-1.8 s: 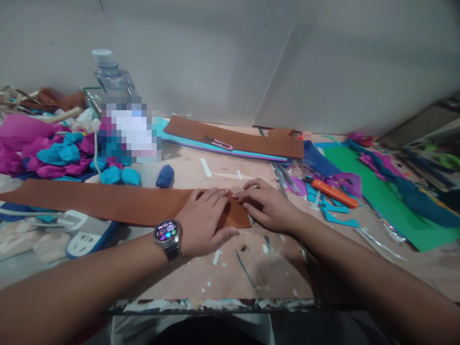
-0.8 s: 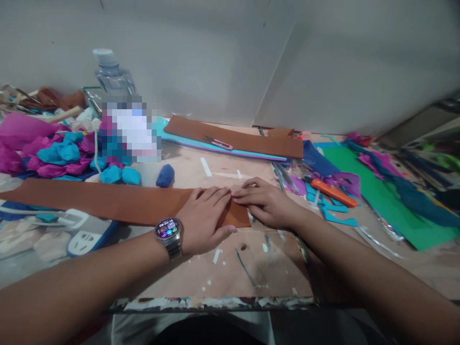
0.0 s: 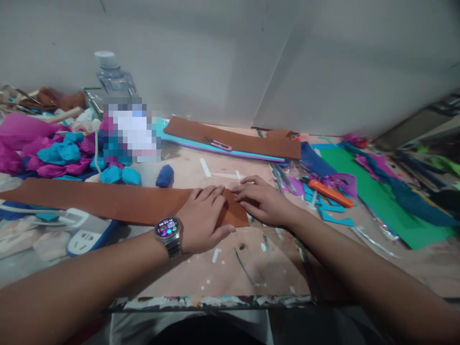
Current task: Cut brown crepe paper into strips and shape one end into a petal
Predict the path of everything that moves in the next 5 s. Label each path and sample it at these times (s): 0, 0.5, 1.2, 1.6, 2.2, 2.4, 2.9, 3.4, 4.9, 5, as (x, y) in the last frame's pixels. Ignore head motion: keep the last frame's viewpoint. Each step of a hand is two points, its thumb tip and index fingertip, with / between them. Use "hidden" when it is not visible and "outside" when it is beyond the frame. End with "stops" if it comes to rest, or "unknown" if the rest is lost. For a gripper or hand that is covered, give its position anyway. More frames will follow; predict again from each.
right hand: (244, 203)/(236, 203) (242, 203)/(231, 201) (236, 201)/(231, 201) (237, 201)/(231, 200) (250, 203)/(233, 197) (252, 202)/(236, 195) stops

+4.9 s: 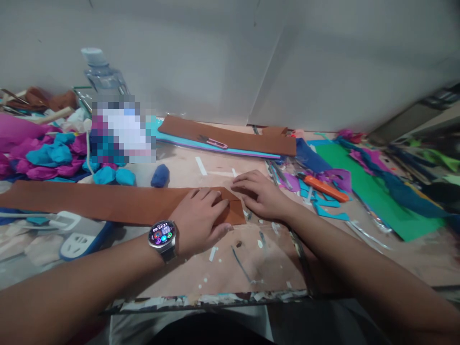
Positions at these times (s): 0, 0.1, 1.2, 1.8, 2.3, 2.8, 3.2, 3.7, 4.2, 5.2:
left hand: (232, 225)/(228, 206) (232, 225)/(228, 206) (225, 204)/(225, 205) (238, 231)/(235, 200) (236, 232)/(232, 199) (236, 231)/(232, 199) (237, 230)/(233, 198) (237, 228)/(228, 200) (234, 227)/(231, 194) (234, 227)/(231, 195)
right hand: (244, 195)/(231, 190) (243, 195)/(231, 190) (244, 197)/(232, 186) (248, 195)/(233, 198) (238, 196)/(232, 191) (239, 196)/(230, 195) (238, 198)/(231, 197) (238, 200)/(231, 197) (236, 201)/(229, 199) (236, 203)/(229, 201)

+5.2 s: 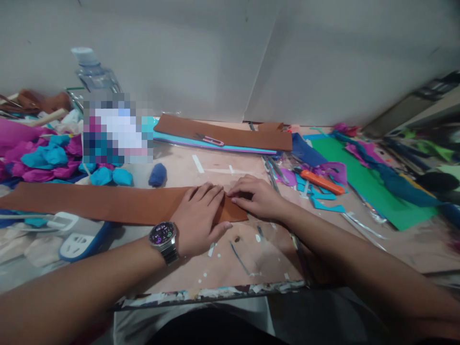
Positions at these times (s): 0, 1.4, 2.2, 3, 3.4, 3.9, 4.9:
left hand: (231, 222)/(228, 192) (230, 222)/(226, 191) (229, 220)/(217, 186) (233, 224)/(227, 191) (232, 224)/(226, 191) (233, 223)/(226, 189) (231, 223)/(223, 188)

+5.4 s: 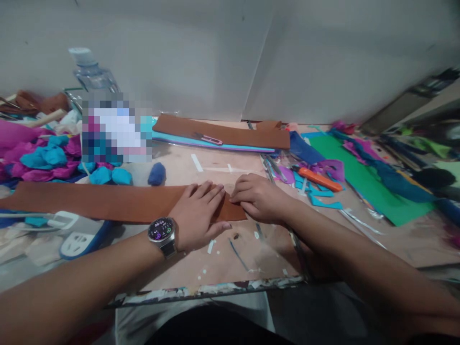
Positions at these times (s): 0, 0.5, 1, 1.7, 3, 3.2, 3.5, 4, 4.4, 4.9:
left hand: (233, 224)/(225, 190) (232, 225)/(229, 194) (233, 225)/(227, 193) (233, 224)/(226, 191) (227, 213)/(225, 192) (229, 216)/(226, 191) (230, 218)/(223, 190) (220, 216)/(227, 190) (220, 212)/(225, 184) (224, 199)/(215, 160)
right hand: (239, 199)/(229, 205) (244, 201)/(245, 210) (244, 199)/(234, 207) (245, 201)/(232, 199) (240, 209)/(242, 207) (240, 209)/(241, 205) (243, 222)/(242, 214) (239, 216)/(244, 214) (235, 184)/(234, 183) (238, 193)/(231, 183)

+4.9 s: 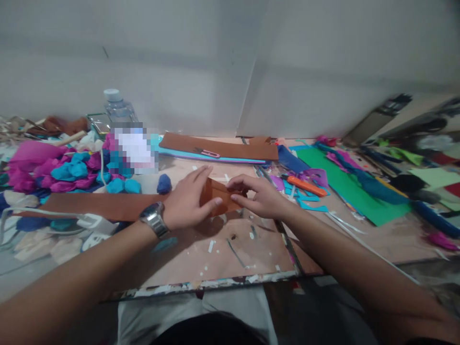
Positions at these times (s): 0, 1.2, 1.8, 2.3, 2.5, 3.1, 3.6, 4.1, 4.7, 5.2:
long brown crepe paper strip: (137, 206) (135, 208) (147, 204) (160, 207) (153, 208) (148, 207) (153, 206) stops
left hand: (222, 202)/(214, 170) (198, 193)/(200, 194) (206, 213)/(215, 208) (216, 230)/(224, 227) (206, 208)/(210, 208) (203, 191)/(201, 199) (209, 203)/(209, 209) (212, 208)/(210, 213) (213, 207)/(211, 210) (215, 210)/(215, 215)
right hand: (233, 197)/(228, 189) (220, 208)/(217, 200) (220, 207)/(215, 198) (220, 215)/(218, 209) (220, 227)/(216, 219) (232, 211)/(218, 190) (220, 208)/(220, 209) (220, 207)/(224, 211) (220, 208)/(221, 211) (220, 215)/(220, 214)

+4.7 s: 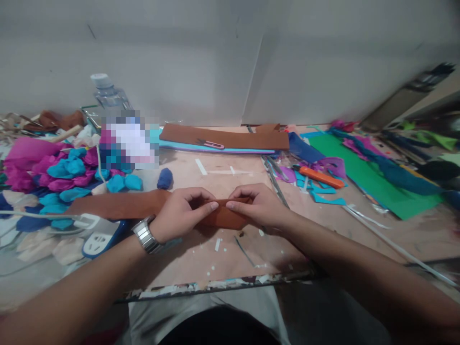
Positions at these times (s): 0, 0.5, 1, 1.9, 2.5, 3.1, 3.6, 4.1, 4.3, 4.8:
left hand: (219, 203)/(217, 206) (221, 207)/(221, 212) (223, 213)/(221, 216) (223, 212)/(221, 220) (225, 213)/(222, 221) (218, 201)/(217, 211) (219, 205)/(220, 210) (221, 210)/(222, 216) (221, 210)/(222, 212) (214, 198)/(212, 204)
right hand: (226, 204)/(228, 207) (227, 212)/(227, 211) (225, 214)/(225, 216) (223, 216)/(225, 218) (223, 214)/(226, 218) (226, 208)/(228, 210) (225, 207)/(227, 213) (224, 212)/(224, 217) (223, 213)/(224, 217) (229, 198)/(231, 207)

